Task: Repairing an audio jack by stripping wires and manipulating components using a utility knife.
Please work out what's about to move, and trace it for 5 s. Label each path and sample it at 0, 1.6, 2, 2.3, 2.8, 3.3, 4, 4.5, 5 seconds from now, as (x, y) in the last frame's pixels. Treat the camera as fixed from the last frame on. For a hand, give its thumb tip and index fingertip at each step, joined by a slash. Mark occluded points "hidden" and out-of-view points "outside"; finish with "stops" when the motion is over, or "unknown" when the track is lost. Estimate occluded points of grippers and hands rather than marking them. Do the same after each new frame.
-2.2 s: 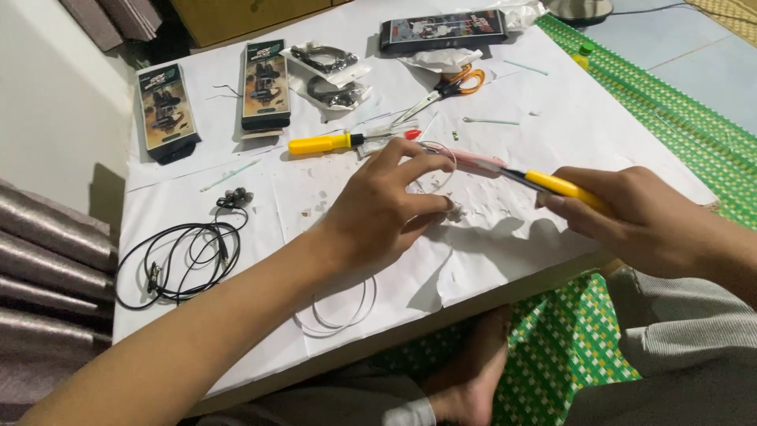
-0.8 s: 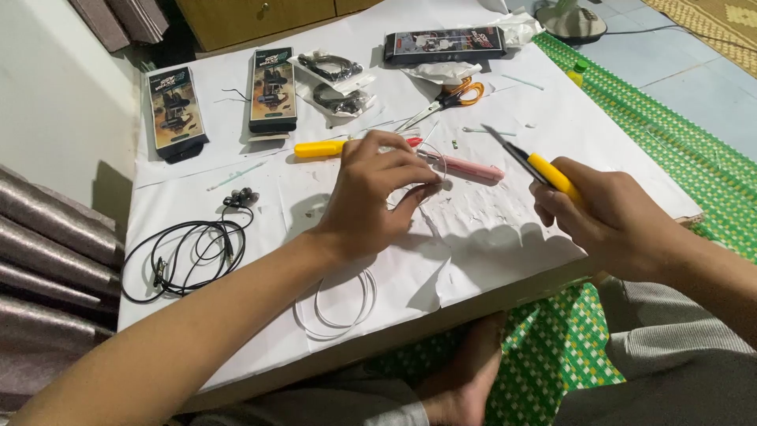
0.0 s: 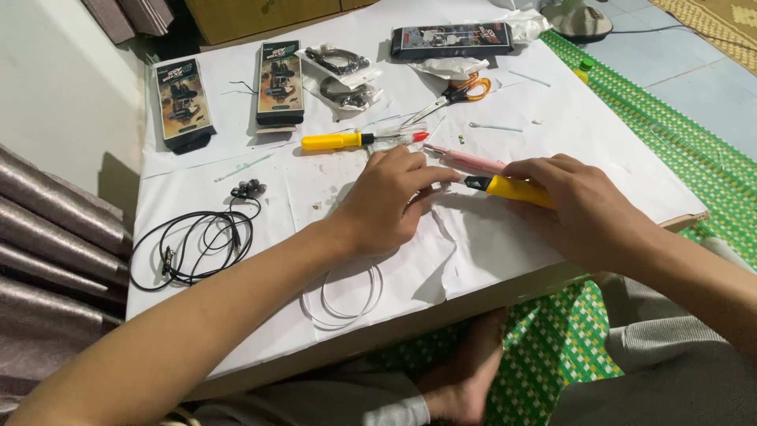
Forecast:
yellow and black utility knife: (518, 191) (526, 185) (526, 185) (526, 185) (526, 185) (530, 171) (559, 204) (552, 211) (541, 205)
white wired earphones: (350, 291) (442, 156) (437, 155) (434, 155) (435, 165) (441, 172) (427, 192) stops
left hand: (426, 197)/(457, 181) (443, 193)/(456, 165) (439, 189)/(453, 166) (436, 194)/(451, 168) (445, 195)/(452, 175) (455, 195)/(458, 149) (469, 208)/(473, 183) (473, 218)/(470, 193) (466, 218)/(465, 194)

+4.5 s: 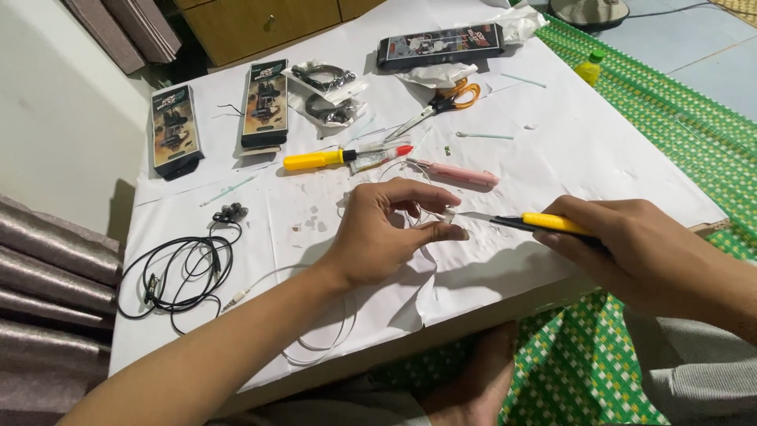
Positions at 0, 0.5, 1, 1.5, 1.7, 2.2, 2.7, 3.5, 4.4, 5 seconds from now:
yellow and black utility knife: (551, 225) (538, 219) (536, 220) (522, 230) (520, 234) (516, 223) (523, 222) (519, 228) (512, 268) (513, 278)
white wired earphones: (414, 215) (411, 214) (414, 213) (413, 225) (420, 232) (410, 222) (411, 222) (421, 218) (447, 230) (439, 235)
left hand: (461, 238)/(457, 209) (455, 236)/(452, 211) (458, 235)/(455, 213) (447, 237)/(458, 216) (464, 241)/(465, 223) (460, 236)/(458, 209) (448, 233)/(457, 211) (451, 232)/(456, 209) (458, 237)/(454, 220) (450, 241)/(461, 233)
right hand: (559, 245)/(542, 236) (543, 239)/(533, 234) (537, 238)/(533, 229) (533, 245)/(533, 224) (532, 248)/(529, 222) (528, 243)/(517, 215) (530, 242)/(520, 222) (530, 247)/(541, 238) (516, 294)/(532, 270) (517, 315)/(525, 277)

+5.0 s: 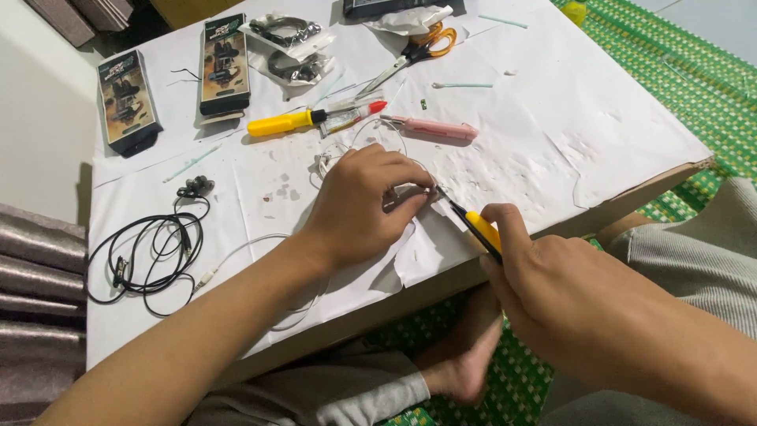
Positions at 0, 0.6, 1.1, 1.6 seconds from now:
yellow and black utility knife: (481, 231) (506, 225) (528, 206) (530, 209)
white wired earphones: (408, 193) (409, 178) (402, 182) (329, 172)
left hand: (420, 198)/(430, 189) (431, 186)/(429, 143) (438, 177)/(440, 170) (444, 200)/(441, 198)
right hand: (490, 268)/(498, 230) (519, 265)/(529, 226) (539, 237)/(548, 213) (538, 236)/(547, 214)

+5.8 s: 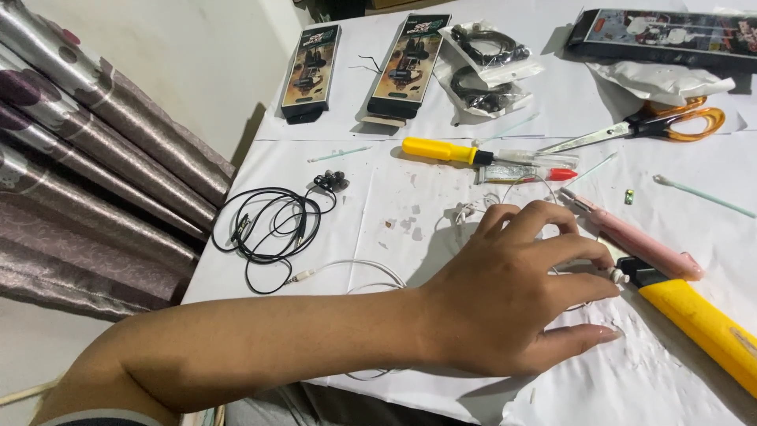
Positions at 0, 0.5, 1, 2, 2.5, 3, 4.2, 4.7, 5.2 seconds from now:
yellow and black utility knife: (698, 322) (698, 322) (698, 322) outside outside (738, 422) outside outside outside
white wired earphones: (464, 225) (470, 225) (462, 241) (450, 256) (563, 343) (546, 316) (465, 271) (542, 326) (540, 319)
left hand: (608, 336)/(611, 295) (604, 323)/(618, 294) (603, 328)/(619, 309) (594, 339)/(604, 334) (596, 348)/(577, 347) (603, 346)/(619, 320) (598, 397)/(630, 369) (605, 392)/(562, 346) (602, 380)/(547, 344)

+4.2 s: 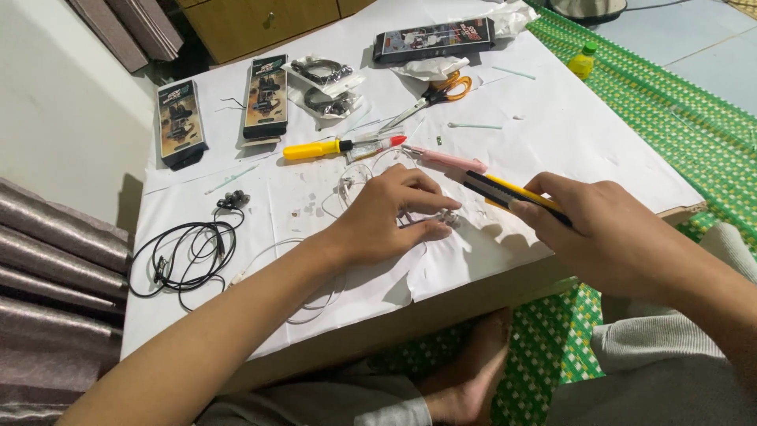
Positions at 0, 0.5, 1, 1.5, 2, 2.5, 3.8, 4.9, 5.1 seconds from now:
yellow and black utility knife: (520, 199) (522, 209) (503, 230) (498, 231) (492, 231) (473, 239) (476, 236) (481, 232) (481, 230)
white wired earphones: (350, 192) (408, 210) (406, 208) (404, 205) (400, 205) (401, 204) (358, 194) (359, 219) (359, 221)
left hand: (448, 236)/(458, 213) (451, 231)/(423, 219) (449, 227)/(415, 222) (445, 222)/(418, 222) (431, 222)/(425, 215) (428, 216)/(425, 212) (424, 223)/(418, 228) (479, 280)/(434, 226) (490, 283)/(439, 217)
right hand: (522, 207)/(532, 226) (527, 219)/(534, 228) (516, 248)/(528, 264) (516, 252)/(525, 264) (508, 255)/(505, 244) (498, 279)/(496, 211) (498, 272)/(491, 224) (511, 277)/(494, 215) (510, 270)/(496, 215)

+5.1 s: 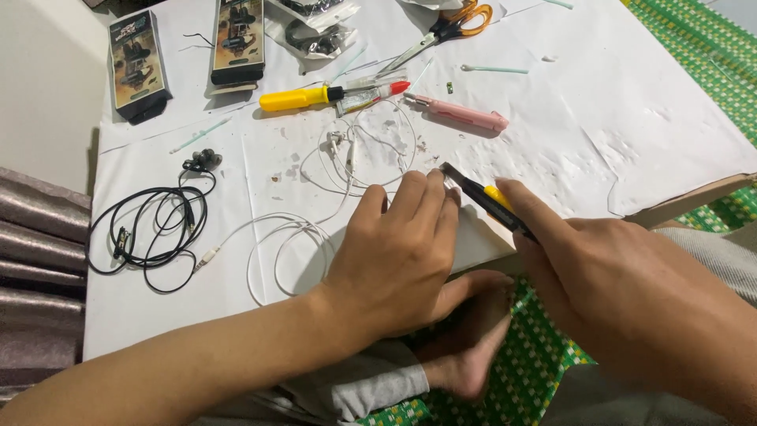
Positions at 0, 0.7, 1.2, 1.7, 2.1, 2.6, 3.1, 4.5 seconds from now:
yellow and black utility knife: (497, 205) (500, 202) (495, 203) (513, 203) (521, 198) (504, 209) (494, 202) (501, 206)
left hand: (506, 273)/(444, 189) (499, 269)/(448, 222) (504, 274)/(444, 222) (475, 263)/(439, 224) (487, 263)/(445, 224) (485, 272)/(438, 227) (482, 272)/(441, 219) (471, 282)/(443, 219)
right hand: (531, 255)/(515, 184) (535, 245)/(515, 191) (522, 251)/(510, 187) (554, 238)/(534, 190) (551, 228)/(533, 185) (521, 253)/(536, 223) (526, 256)/(523, 195) (523, 257)/(525, 208)

